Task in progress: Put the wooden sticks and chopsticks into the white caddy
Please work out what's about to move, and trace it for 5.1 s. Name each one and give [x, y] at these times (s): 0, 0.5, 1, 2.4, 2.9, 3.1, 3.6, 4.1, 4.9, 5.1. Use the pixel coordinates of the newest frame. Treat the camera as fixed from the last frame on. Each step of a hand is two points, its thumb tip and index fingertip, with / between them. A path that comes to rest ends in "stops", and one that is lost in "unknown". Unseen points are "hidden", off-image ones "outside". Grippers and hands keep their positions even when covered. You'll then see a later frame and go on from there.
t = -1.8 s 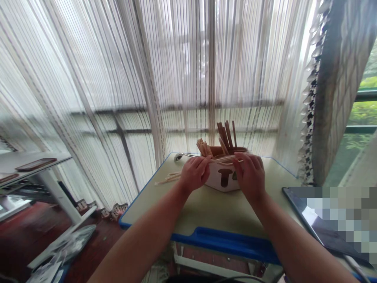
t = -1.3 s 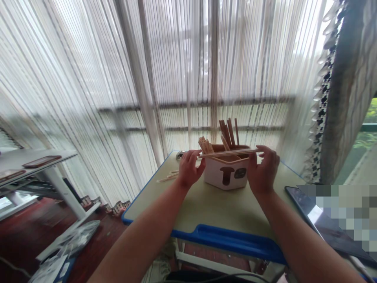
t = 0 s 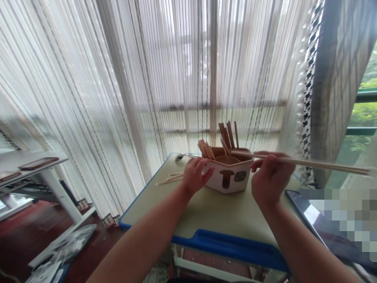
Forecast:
pair of light wooden chopsticks: [289, 161] [261, 149] [242, 144] hidden hidden hidden hidden hidden hidden hidden
light wooden chopsticks: hidden hidden hidden [181, 176] [184, 151] [190, 148] [216, 157] [217, 156] [234, 157] [234, 156]
left hand: [213, 168]/[211, 162] [207, 163]/[206, 165] [206, 163]/[205, 166] [189, 172]/[189, 171] [184, 153]/[184, 154] [189, 153]/[189, 152] [203, 161]/[204, 160] [202, 159]/[198, 153] [200, 165]/[200, 163] [202, 165]/[202, 162]
right hand: [266, 156]/[267, 157] [246, 154]/[246, 155] [242, 155]/[240, 150] [234, 159]/[234, 157] [240, 158]/[239, 155] [239, 159]/[238, 154] [235, 162]/[238, 148] [241, 160]/[241, 155] [266, 152]/[266, 150] [266, 152]/[266, 149]

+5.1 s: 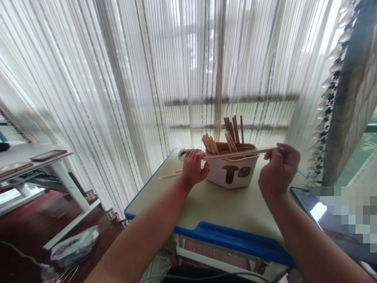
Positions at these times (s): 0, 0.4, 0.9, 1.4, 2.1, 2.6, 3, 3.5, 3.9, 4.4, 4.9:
light wooden chopsticks: [242, 153] [246, 151] [247, 155] [288, 153] [252, 141] [242, 137] hidden hidden hidden hidden hidden
light wooden chopstick: [178, 171] [178, 171] [178, 171] [178, 171] [178, 171] [178, 171] [189, 170] [194, 151] [198, 143] [224, 156] [242, 151]
left hand: [207, 162]/[206, 159] [209, 158]/[210, 156] [209, 156]/[210, 155] [208, 157]/[208, 153] [201, 156]/[203, 154] [184, 155]/[187, 150] [197, 171]/[196, 169] [192, 154]/[191, 156] [195, 149]/[194, 147] [211, 160]/[213, 157] [207, 157]/[206, 152]
right hand: [277, 150]/[278, 147] [274, 154]/[280, 145] [239, 151]/[237, 149] [285, 145]/[281, 151] [250, 151]/[248, 149] [246, 152]/[247, 152] [246, 153]/[245, 152] [249, 152]/[249, 152] [247, 153]/[247, 152] [236, 158]/[234, 158] [273, 145]/[264, 153]

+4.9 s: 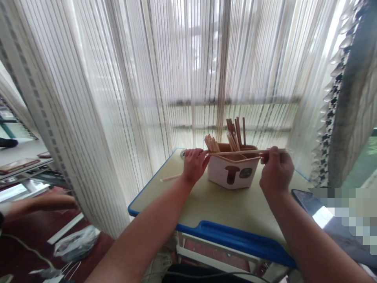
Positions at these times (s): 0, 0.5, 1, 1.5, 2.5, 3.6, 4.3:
light wooden chopstick: [244, 152] [252, 149] [296, 151] [279, 145] hidden hidden hidden
light wooden chopstick: [174, 177] [174, 177] [174, 177] [174, 177] [193, 153] [229, 157] [248, 152]
left hand: [210, 157]/[209, 152] [212, 159]/[212, 156] [212, 159]/[210, 156] [199, 157]/[200, 154] [196, 152]/[197, 150] [219, 162]/[222, 155] [211, 157]/[212, 155]
right hand: [275, 147]/[266, 154] [260, 147]/[255, 151] [293, 150]/[286, 155] [267, 148]/[270, 152] [247, 154]/[248, 150] [250, 156]/[250, 152] [281, 155]/[287, 149]

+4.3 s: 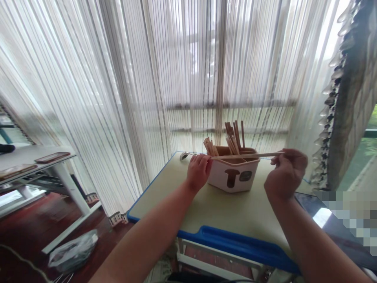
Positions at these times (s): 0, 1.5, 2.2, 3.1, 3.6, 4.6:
left hand: [211, 161]/[211, 159] [216, 167]/[210, 160] [221, 177]/[213, 167] [198, 168]/[194, 160] [199, 162]/[198, 151] [194, 159]/[194, 160]
right hand: [280, 158]/[285, 152] [247, 157]/[249, 151] [248, 159]/[248, 160] [226, 175]/[229, 165] [206, 192]/[201, 187] [209, 186]/[206, 186]

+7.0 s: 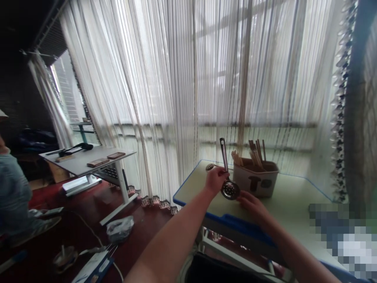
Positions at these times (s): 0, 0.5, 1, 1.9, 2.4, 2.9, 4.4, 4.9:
metal slotted ladle: [226, 167] [237, 175] [233, 177] [259, 151] [248, 154] [255, 161] [252, 153] [252, 153]
left hand: [229, 174]/[229, 171] [239, 178]/[240, 177] [236, 175]/[236, 172] [258, 150]/[262, 150] [253, 156]/[253, 157] [255, 163]/[257, 163] [213, 171]/[214, 166] [215, 170]/[209, 160]
right hand: [238, 197]/[234, 192] [245, 199]/[243, 200] [246, 198]/[244, 198] [262, 162]/[260, 162] [265, 167]/[264, 170] [271, 172]/[268, 170] [246, 187]/[246, 182] [240, 187]/[239, 183]

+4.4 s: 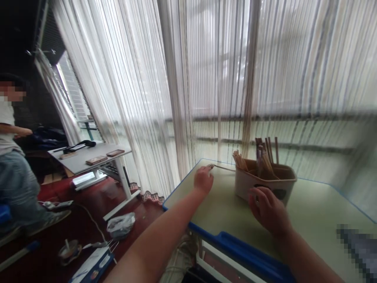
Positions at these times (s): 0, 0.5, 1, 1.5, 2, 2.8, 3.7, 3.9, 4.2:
long metal spoon: [221, 167] [221, 167] [216, 171] [214, 171] [217, 173] [214, 159] [202, 162] [214, 172] [237, 194]
left hand: [211, 175]/[213, 168] [215, 172]/[209, 160] [205, 169]/[207, 167] [203, 169]/[206, 169] [211, 170]/[213, 168] [205, 162]/[205, 161] [197, 176]/[198, 177] [203, 186]/[203, 185] [220, 197]/[220, 196]
right hand: [251, 198]/[251, 191] [243, 197]/[242, 192] [243, 197]/[242, 195] [244, 197]/[244, 196] [244, 196]/[245, 196] [247, 193]/[246, 194] [246, 197]/[245, 198] [244, 197]/[242, 195] [248, 193]/[244, 181]

